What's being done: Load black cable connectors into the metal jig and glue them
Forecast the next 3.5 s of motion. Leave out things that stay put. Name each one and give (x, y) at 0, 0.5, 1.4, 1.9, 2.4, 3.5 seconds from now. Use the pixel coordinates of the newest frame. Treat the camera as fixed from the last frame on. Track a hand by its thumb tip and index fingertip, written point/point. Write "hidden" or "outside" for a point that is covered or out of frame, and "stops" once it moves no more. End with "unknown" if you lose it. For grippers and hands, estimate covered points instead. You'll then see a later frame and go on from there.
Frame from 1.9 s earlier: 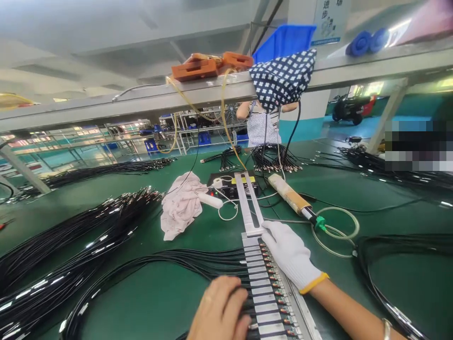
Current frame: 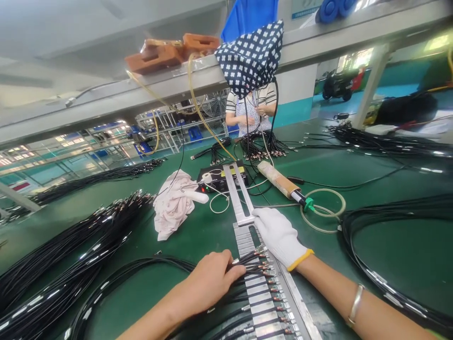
bundle of black cables with connectors: (170, 264) (169, 266) (179, 275) (186, 271) (177, 284) (178, 296)
left hand: (243, 261)/(231, 274) (240, 260)/(229, 281) (250, 313)/(238, 307) (245, 309)/(233, 313) outside/(247, 329) outside

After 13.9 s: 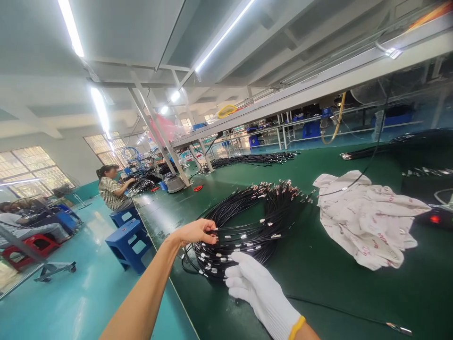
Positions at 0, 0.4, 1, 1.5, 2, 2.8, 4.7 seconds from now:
left hand: (220, 237)/(216, 239) (220, 236)/(217, 238) (221, 239)/(218, 240) (221, 238)/(217, 239) (222, 245)/(217, 240) (221, 231)/(217, 228) (201, 203)/(208, 204)
right hand: (240, 258)/(232, 256) (240, 258)/(233, 256) (240, 259)/(233, 256) (239, 257)/(233, 255) (240, 258)/(233, 256) (239, 257)/(233, 255) (250, 184)/(251, 187)

